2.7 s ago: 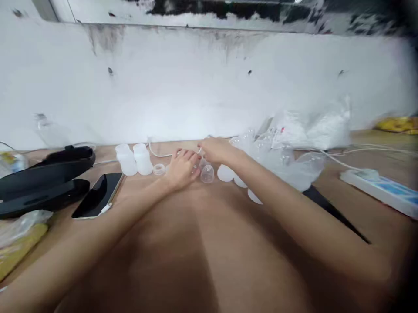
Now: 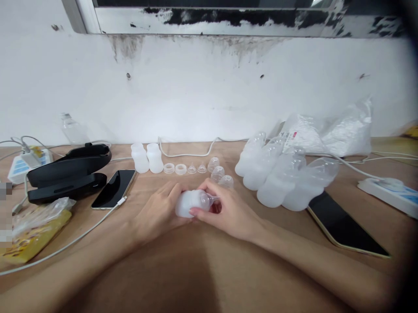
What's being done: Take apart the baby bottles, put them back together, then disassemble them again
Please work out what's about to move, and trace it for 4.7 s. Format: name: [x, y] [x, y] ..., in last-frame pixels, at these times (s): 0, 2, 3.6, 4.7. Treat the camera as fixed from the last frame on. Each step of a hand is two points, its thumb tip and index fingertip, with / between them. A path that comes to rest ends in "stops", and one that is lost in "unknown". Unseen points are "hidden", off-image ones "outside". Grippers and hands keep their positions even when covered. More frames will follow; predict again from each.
frosted baby bottle body: [187, 204] [137, 169] stops
white screw ring: [203, 202] [200, 213] hidden [181, 177]
clear silicone nipple: [212, 202] [203, 209] [197, 186] [193, 177]
left hand: [195, 215]/[189, 197] [139, 171]/[128, 158] unknown
right hand: [191, 212]/[199, 201] [200, 213]/[190, 202] [196, 188]/[195, 185] [197, 171]/[196, 162]

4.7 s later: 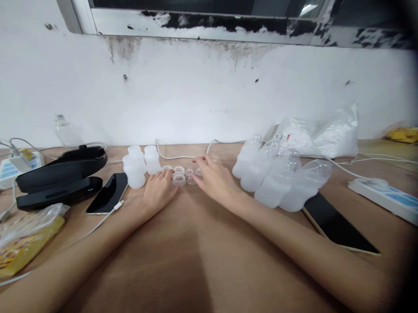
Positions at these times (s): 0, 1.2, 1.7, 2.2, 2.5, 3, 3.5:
frosted baby bottle body: [271, 189] [199, 238] [187, 238] [191, 233] [191, 245] [193, 253] [156, 224]
clear dome bottle cap: [289, 163] [240, 227] [234, 240] [224, 229] [217, 237] [224, 247] [250, 209]
white screw ring: hidden [219, 228] [212, 239] [209, 229] [207, 238] [212, 246] [174, 216]
clear silicone nipple: hidden [233, 227] [228, 239] [221, 229] [212, 224] [198, 217] [186, 211]
left hand: [177, 184]/[175, 175] [210, 256]/[206, 230] [198, 267]/[201, 229] [192, 248]/[205, 218] [187, 260]/[204, 228] [192, 267]/[208, 233] [164, 234]/[169, 205]
right hand: [195, 174]/[195, 164] [215, 244]/[217, 236] [217, 266]/[201, 222] [209, 259]/[201, 212] [200, 271]/[205, 250] [206, 278]/[215, 254] [237, 217]/[232, 197]

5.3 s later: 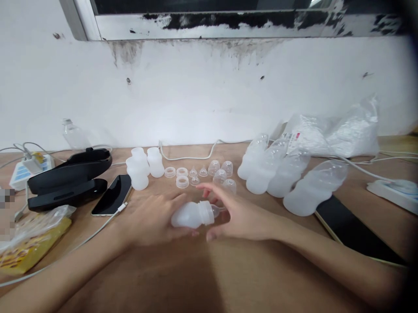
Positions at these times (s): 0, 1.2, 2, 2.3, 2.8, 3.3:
white screw ring: [206, 213] [200, 214] [197, 214] [192, 222] [170, 190] [172, 185]
clear silicone nipple: [217, 210] [204, 212] [202, 211] [199, 216] [209, 177] [204, 178]
right hand: [207, 227]/[195, 194] [203, 224]/[197, 205] [205, 215]/[198, 210] [200, 218]/[196, 219] [210, 180]/[209, 177] [209, 178]/[208, 179]

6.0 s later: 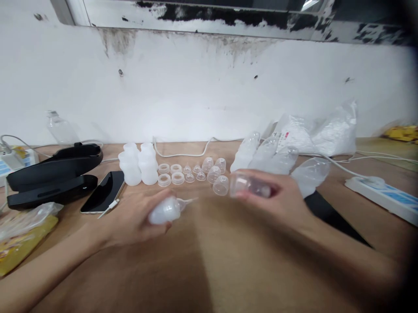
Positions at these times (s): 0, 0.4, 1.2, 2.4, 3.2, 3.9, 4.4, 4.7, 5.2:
frosted baby bottle body: [161, 212] [161, 204] [185, 211] hidden [124, 180] stops
clear dome bottle cap: [244, 186] [236, 180] [228, 174] stops
white screw ring: [174, 207] [175, 197] [195, 209] [198, 203] [192, 215] [185, 207] [180, 190] stops
clear silicone nipple: [184, 203] [185, 191] hidden [205, 200] [195, 209] [200, 189] [193, 185] stops
left hand: [170, 218]/[176, 199] [171, 211]/[174, 189] [186, 217]/[184, 201] unknown
right hand: [230, 196]/[227, 180] [241, 184]/[230, 169] [193, 196]/[193, 216] [200, 210]/[192, 198] [197, 210]/[189, 210] [198, 191]/[197, 190] [194, 186]/[190, 182] [193, 186]/[191, 183] [234, 144]/[237, 131]

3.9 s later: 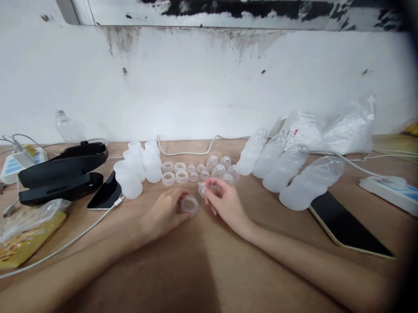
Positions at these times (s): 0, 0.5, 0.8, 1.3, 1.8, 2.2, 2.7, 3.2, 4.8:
white screw ring: [189, 206] [184, 189] stops
clear silicone nipple: [204, 189] [197, 184] stops
frosted baby bottle body: [248, 161] [248, 161] [248, 161] [248, 161] [250, 159] [192, 188] [182, 219] [158, 218] [184, 209]
clear dome bottle cap: [259, 140] [259, 140] [259, 140] [261, 140] [263, 139] [219, 171] [239, 202] [251, 188] [239, 183]
white screw ring: hidden hidden hidden hidden hidden [207, 176] [199, 210] [178, 205] [204, 202]
clear silicone nipple: hidden hidden hidden hidden hidden hidden [210, 206] [189, 199] [215, 199]
left hand: [191, 211]/[191, 199] [182, 194]/[186, 184] [182, 194]/[185, 184] [180, 195]/[185, 186] [181, 195]/[186, 181] [195, 201]/[195, 165] [173, 230]/[189, 199] [159, 225]/[170, 191] [188, 220]/[192, 195]
right hand: [202, 190]/[201, 189] [197, 185]/[194, 181] [197, 185]/[194, 181] [239, 143]/[243, 129] [253, 144]/[261, 134] [202, 183]/[207, 166] [226, 220]/[228, 199] [248, 191]/[242, 172] [207, 207]/[193, 187]

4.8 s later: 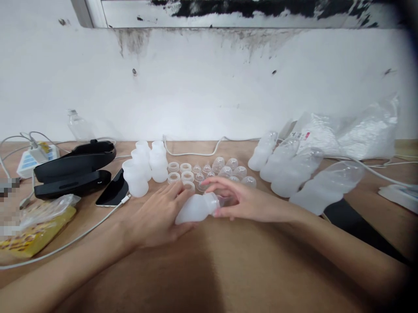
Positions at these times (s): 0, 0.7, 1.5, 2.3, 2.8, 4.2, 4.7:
frosted baby bottle body: [191, 210] [157, 196] [154, 175] stops
white screw ring: [211, 203] [206, 220] [205, 223] [200, 217] [179, 203] hidden [174, 192]
clear silicone nipple: [222, 201] [209, 217] [209, 220] [208, 216] [220, 184] stops
capped frosted baby bottle: [326, 189] [326, 189] [326, 189] [326, 189] [326, 189] [323, 199] [216, 243]
left hand: [195, 221]/[198, 196] [171, 231]/[174, 213] [166, 202]/[163, 195] [203, 226]/[201, 212] [174, 205]/[176, 199] [202, 217]/[200, 190] [205, 259]/[212, 225]
right hand: [214, 208]/[200, 187] [214, 230]/[197, 214] [211, 225]/[194, 212] [208, 219]/[205, 216] [221, 185]/[220, 182] [315, 183]/[324, 172] [223, 255]/[230, 250]

